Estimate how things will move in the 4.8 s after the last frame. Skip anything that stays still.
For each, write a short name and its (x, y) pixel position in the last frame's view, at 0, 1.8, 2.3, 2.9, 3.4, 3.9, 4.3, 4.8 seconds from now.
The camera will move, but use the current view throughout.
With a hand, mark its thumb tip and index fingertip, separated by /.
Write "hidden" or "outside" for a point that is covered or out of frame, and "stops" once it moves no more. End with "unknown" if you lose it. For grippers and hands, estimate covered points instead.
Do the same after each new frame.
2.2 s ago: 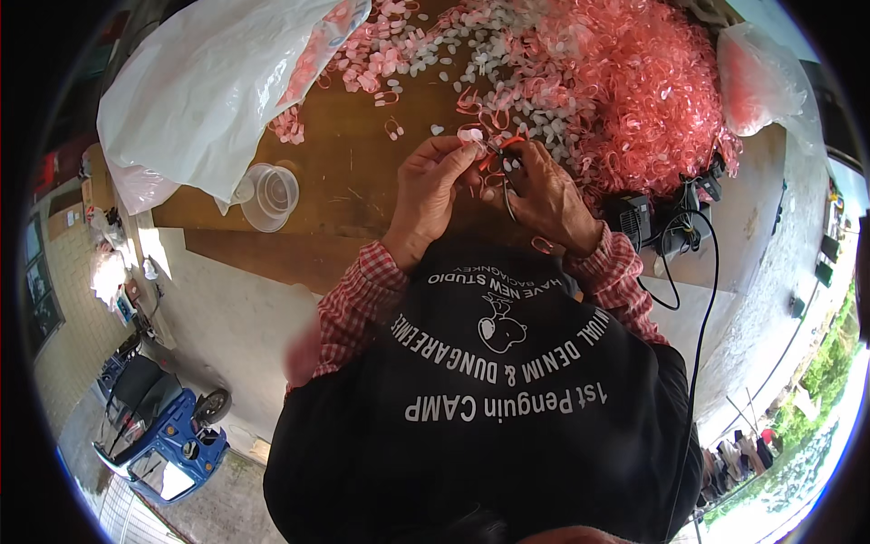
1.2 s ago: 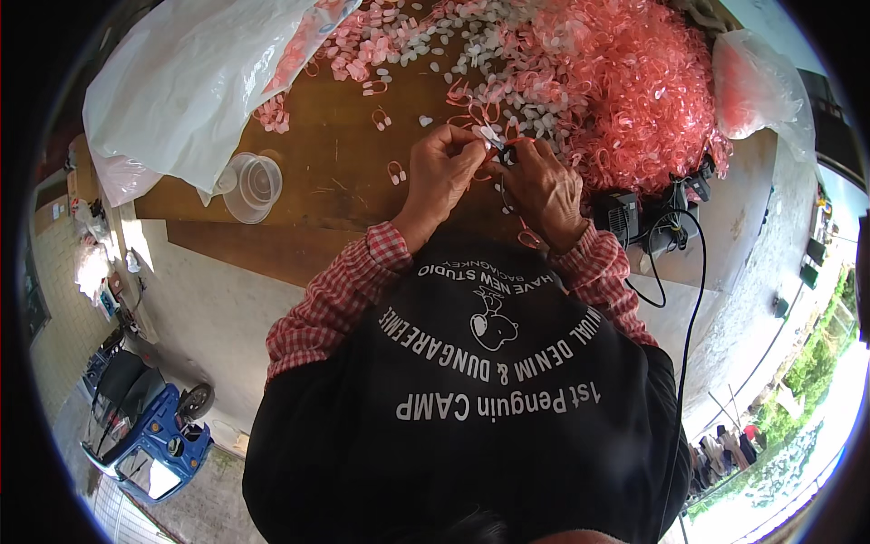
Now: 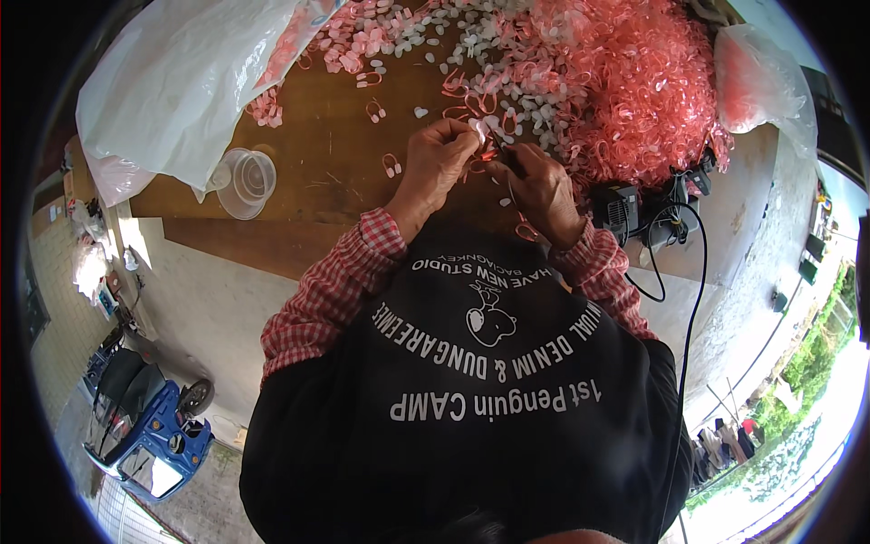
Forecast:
red-handled scissors: (503, 151) (510, 149) (525, 139) (548, 124) (502, 144) (602, 106) (536, 138) (535, 132)
small pink plastic loop with tabs: hidden hidden hidden hidden hidden (478, 159) (479, 132) (494, 144)
left hand: (477, 135)/(476, 140) (477, 144)/(478, 148) (485, 148)/(490, 148) (474, 147)/(471, 146) (484, 164)/(484, 155) (479, 168)/(479, 167) (480, 142)/(488, 137) (486, 151)/(489, 141)
right hand: (495, 172)/(514, 164) (499, 165)/(518, 164) (497, 147)/(493, 152) (520, 133)/(526, 137) (496, 155)/(506, 149) (573, 101)/(570, 120) (517, 149)/(529, 146) (505, 145)/(501, 143)

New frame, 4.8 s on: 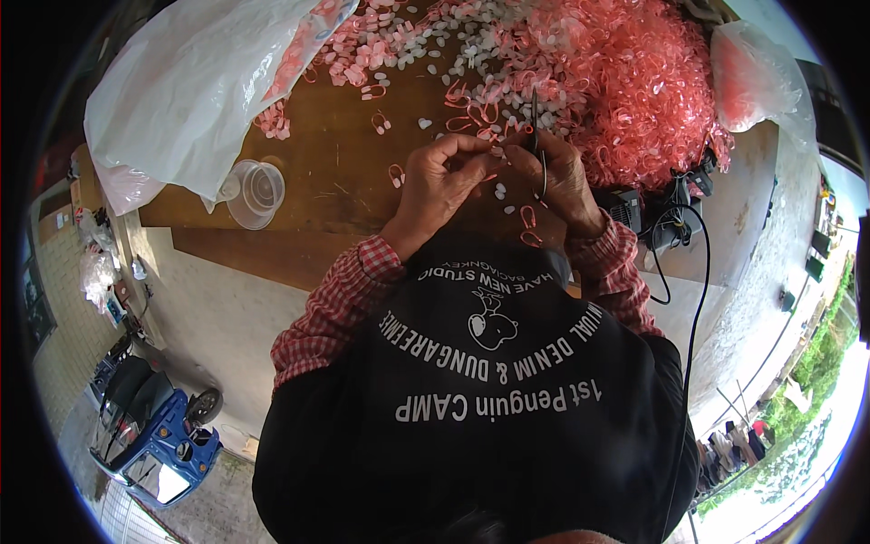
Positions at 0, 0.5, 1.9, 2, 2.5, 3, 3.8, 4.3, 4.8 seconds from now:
red-handled scissors: (536, 140) (526, 143) (509, 153) (509, 154) (511, 159) (515, 166) (531, 141) (500, 148) (528, 143)
small pink plastic loop with tabs: (496, 152) (493, 156) (488, 137) (491, 137) (493, 142) (489, 148) (496, 145) hidden hidden
left hand: (489, 160)/(492, 150) (487, 162)/(493, 156) (484, 156)/(480, 152) (482, 156)/(479, 151) (481, 157)/(483, 150) (474, 159)/(481, 153) (488, 155)/(488, 153) (489, 168)/(488, 157) (504, 165)/(501, 167)
right hand: (506, 153)/(503, 151) (502, 160)/(497, 157) (494, 182)/(525, 166) (494, 185)/(526, 164) (495, 192)/(526, 173) (502, 184)/(528, 192) (498, 158)/(502, 153) (504, 161)/(511, 151) (516, 148)/(524, 145)

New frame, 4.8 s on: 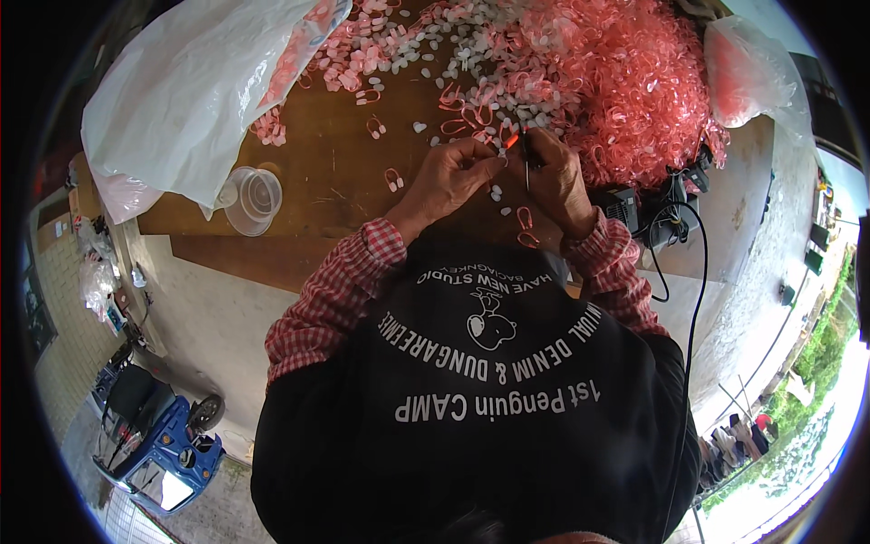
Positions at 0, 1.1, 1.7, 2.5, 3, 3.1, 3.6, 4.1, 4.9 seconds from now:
red-handled scissors: (523, 144) (506, 152) (496, 143) (496, 141) (500, 153) (508, 158) (502, 141) (570, 130) (494, 140)
small pink plastic loop with tabs: hidden (423, 128) (476, 137) (476, 128) (476, 136) (474, 134) (486, 142) hidden hidden
small pink plastic loop with tabs: hidden hidden hidden hidden hidden hidden hidden (413, 124) (473, 120)
left hand: (499, 166)/(497, 169) (420, 142)/(409, 139) (467, 144)/(458, 144) (479, 142)/(471, 138) (471, 142)/(464, 140) (467, 142)/(458, 140) (482, 154)/(482, 144) (405, 124)/(404, 122) (468, 123)/(474, 125)
right hand: (511, 150)/(520, 147) (498, 171)/(513, 155) (489, 170)/(512, 135) (493, 166)/(510, 143) (494, 171)/(516, 164) (499, 172)/(518, 169) (492, 155)/(494, 144) (553, 144)/(577, 143) (483, 167)/(503, 131)

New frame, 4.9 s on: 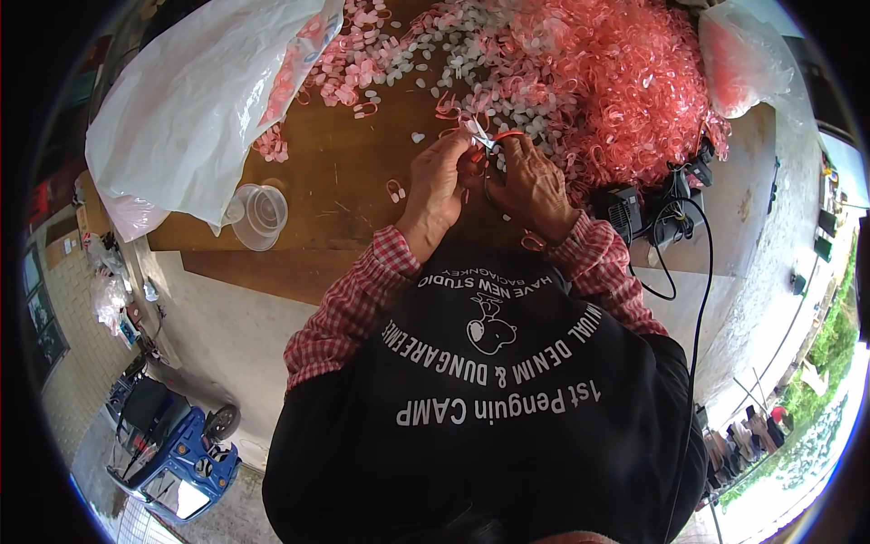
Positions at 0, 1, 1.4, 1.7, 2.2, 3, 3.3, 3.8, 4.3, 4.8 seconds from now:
red-handled scissors: (492, 147) (494, 154) (513, 147) (509, 144) (556, 127) (502, 178) (487, 177) (492, 173) (500, 171) (504, 156)
small pink plastic loop with tabs: (469, 128) (469, 128) (476, 143) (487, 151) hidden hidden hidden hidden hidden hidden
small pink plastic loop with tabs: hidden hidden hidden hidden hidden (420, 176) (462, 154) (475, 150) (470, 147) (485, 158)
left hand: (465, 132)/(471, 132) (470, 135)/(480, 136) (468, 146)/(472, 144) (480, 162)/(479, 152) (475, 157)/(477, 129) (417, 184)/(412, 179) (453, 166)/(453, 159) (467, 161)/(466, 154) (462, 155)/(463, 149) (475, 171)/(478, 160)
right hand: (482, 174)/(500, 137) (483, 176)/(508, 162) (494, 162)/(506, 166) (488, 159)/(494, 152) (537, 122)/(533, 141) (489, 195)/(505, 175) (468, 213)/(496, 173) (473, 205)/(501, 170) (487, 184)/(513, 185) (487, 168)/(496, 161)

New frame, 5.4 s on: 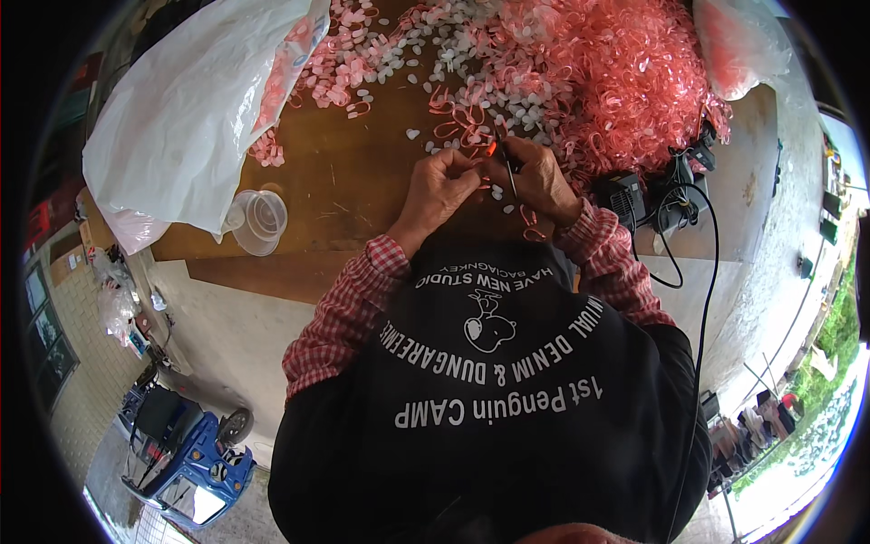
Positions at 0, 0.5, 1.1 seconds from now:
left hand: (477, 177)/(475, 175) (430, 146)/(429, 141) (449, 136)/(457, 141)
right hand: (487, 171)/(494, 164) (503, 176)/(517, 151) (493, 181)/(509, 147)

